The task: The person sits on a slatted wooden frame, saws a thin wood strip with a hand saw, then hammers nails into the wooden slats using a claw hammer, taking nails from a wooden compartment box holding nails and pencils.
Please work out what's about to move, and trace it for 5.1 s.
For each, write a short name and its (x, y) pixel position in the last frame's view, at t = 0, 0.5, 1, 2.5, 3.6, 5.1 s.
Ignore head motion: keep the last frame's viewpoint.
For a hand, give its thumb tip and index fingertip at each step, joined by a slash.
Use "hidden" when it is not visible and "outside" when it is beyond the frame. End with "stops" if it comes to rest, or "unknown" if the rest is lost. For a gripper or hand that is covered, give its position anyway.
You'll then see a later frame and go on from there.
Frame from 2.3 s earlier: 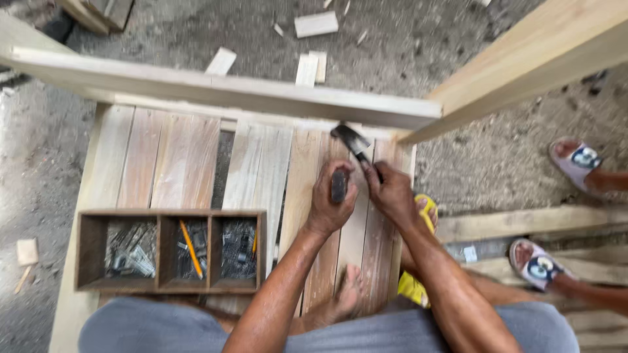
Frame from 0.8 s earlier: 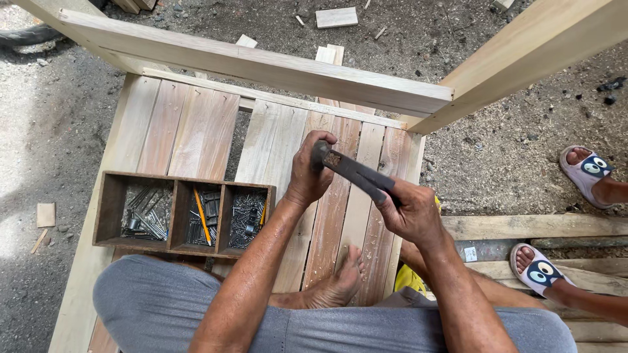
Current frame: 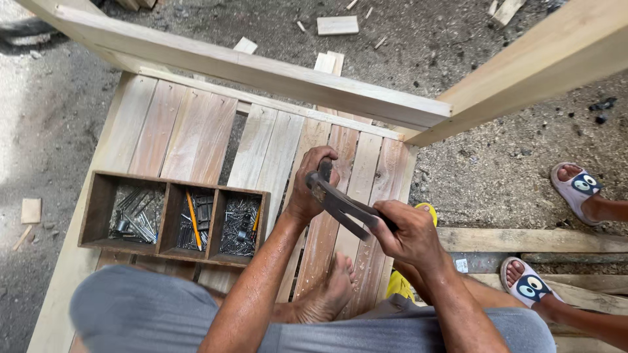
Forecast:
claw hammer: (353, 208) (355, 204) (397, 166) (349, 138) (329, 204) (312, 125)
dark reddish wooden wedge: (325, 169) (325, 166) (316, 176) (267, 147) (298, 158) (289, 164)
left hand: (333, 171)/(334, 154) (331, 170)/(331, 154) (325, 171)/(325, 154) (284, 147)/(283, 134) (306, 160)/(303, 142) (297, 154)/(294, 141)
right hand: (375, 218)/(374, 211) (368, 214)/(370, 209) (388, 184)/(385, 178) (354, 158)/(353, 166) (340, 209)/(344, 200) (321, 140)/(325, 141)

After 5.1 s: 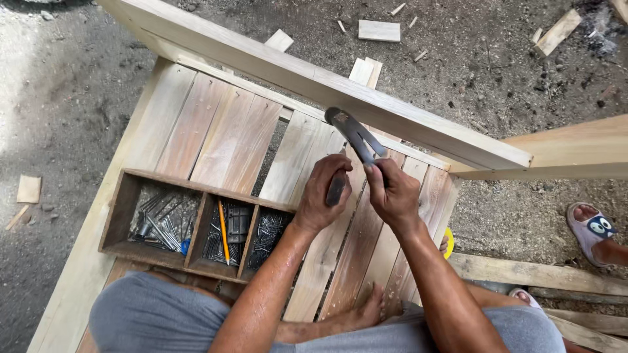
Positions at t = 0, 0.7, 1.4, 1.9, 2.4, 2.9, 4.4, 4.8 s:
claw hammer: (363, 147) (360, 173) (371, 194) (332, 206) (322, 212) (319, 217) (334, 138) (342, 145)
dark reddish wooden wedge: (337, 186) (289, 186) (308, 164) (301, 163) (297, 166) (299, 167) (294, 177) (201, 140)
left hand: (345, 177)/(346, 164) (308, 180)/(308, 164) (319, 161)/(319, 140) (313, 164)/(312, 146) (308, 166)/(310, 149) (310, 166)/(310, 150) (309, 170)/(307, 154) (218, 134)/(213, 116)
right hand: (372, 164)/(374, 165) (359, 192)/(365, 187) (384, 217)/(378, 215) (354, 230)/(360, 228) (348, 234)/(353, 228) (346, 237)/(352, 230) (344, 154)/(354, 164) (348, 162)/(355, 174)

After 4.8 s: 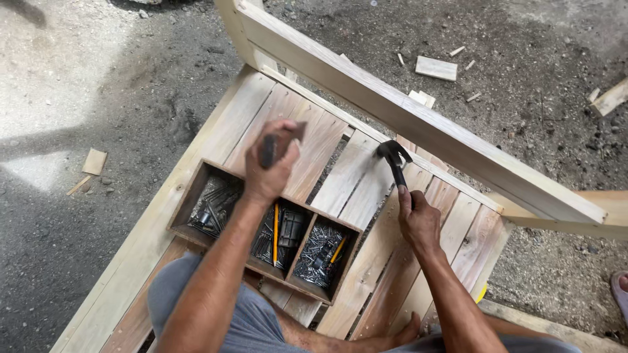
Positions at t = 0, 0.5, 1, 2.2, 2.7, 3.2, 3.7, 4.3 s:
claw hammer: (397, 172) (352, 139) (343, 128) (279, 142) (268, 146) (322, 121) (333, 122) (329, 137)
dark reddish wooden wedge: (277, 146) (258, 111) (267, 105) (270, 106) (268, 107) (266, 110) (263, 108) (282, 131)
left hand: (292, 144)/(292, 126) (276, 116)/(276, 102) (279, 115)/(282, 102) (282, 117)/(283, 100) (279, 120)/(280, 105) (280, 118)/(281, 104) (279, 116)/(279, 103) (295, 128)/(295, 109)
right hand: (402, 189)/(404, 202) (363, 167)/(366, 183) (354, 168)/(355, 183) (299, 172)/(310, 191) (285, 172)/(300, 185) (337, 156)/(339, 175) (340, 139)/(345, 159) (335, 153)/(342, 170)

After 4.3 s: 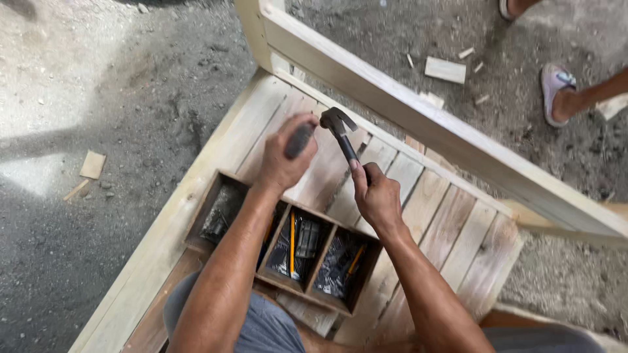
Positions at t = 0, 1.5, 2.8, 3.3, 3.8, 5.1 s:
claw hammer: (345, 144) (328, 172) (377, 174) (376, 151) (375, 145) (337, 108)
dark reddish wooden wedge: (300, 139) (317, 130) (312, 131) (312, 129) (315, 147) (314, 167)
left hand: (313, 136)/(314, 116) (325, 140)/(323, 125) (327, 139)/(328, 122) (326, 136)/(327, 119) (331, 149)/(332, 131) (324, 165)/(318, 145)
right hand: (353, 161)/(358, 177) (349, 204)/(357, 213) (389, 201)/(385, 210) (385, 172)/(386, 182) (384, 167)/(386, 180) (348, 133)/(357, 143)

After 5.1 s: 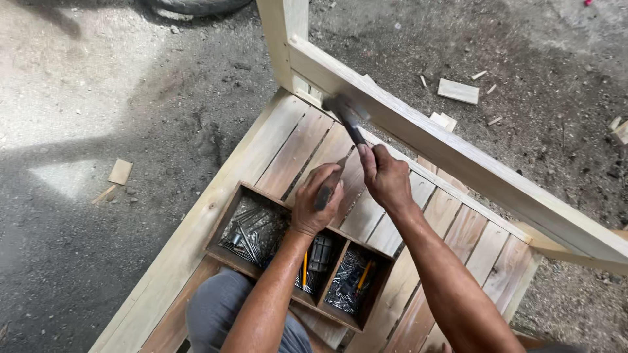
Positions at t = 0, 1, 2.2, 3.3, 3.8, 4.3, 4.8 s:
claw hammer: (353, 129) (459, 203) (464, 221) (486, 233) (544, 263) (503, 249) (501, 255)
dark reddish wooden wedge: (330, 184) (324, 186) (333, 191) (397, 227) (434, 247) (432, 253) (443, 262)
left hand: (339, 183)/(334, 164) (337, 182)/(334, 164) (346, 186)/(343, 167) (410, 227)/(411, 211) (449, 250)/(450, 232) (449, 257)/(448, 238) (461, 263)/(464, 245)
right hand: (363, 154)/(371, 163) (451, 222)/(443, 215) (465, 240)/(462, 230) (487, 260)/(476, 256) (535, 306)/(535, 286) (500, 273)/(491, 271) (503, 271)/(496, 283)

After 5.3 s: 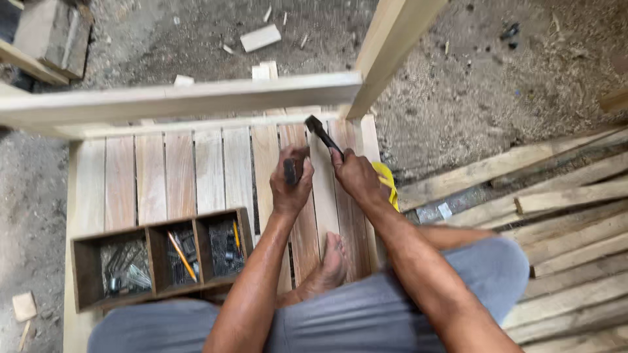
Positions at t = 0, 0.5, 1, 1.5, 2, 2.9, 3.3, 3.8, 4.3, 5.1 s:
claw hammer: (327, 139) (277, 185) (262, 193) (266, 203) (275, 212) (297, 215) (296, 223) (302, 238) (293, 253) (309, 270)
dark reddish wooden wedge: (293, 168) (246, 209) (230, 227) (252, 232) (257, 238) (263, 271) (266, 303) (249, 316) outside outside
wooden compartment box of nails and pencils: (164, 259) (165, 253) (170, 249) (162, 260) (158, 240) (180, 254) (182, 305) (175, 328) stops
left hand: (307, 159)/(299, 146) (261, 172)/(246, 174) (235, 181)/(211, 185) (264, 211)/(236, 205) (270, 217)/(241, 199) (288, 233)/(257, 211) (288, 261)/(257, 243) (267, 288)/(263, 285) (212, 274)/(192, 257) (239, 289)/(242, 283)
right hand: (334, 149)/(345, 160) (288, 199)/(306, 215) (263, 204)/(285, 207) (276, 217)/(294, 218) (282, 230)/(297, 237) (298, 235)/(315, 240) (301, 239)/(322, 241) (305, 251)/(324, 260) (296, 270)/(315, 274) (314, 288)/(331, 295)

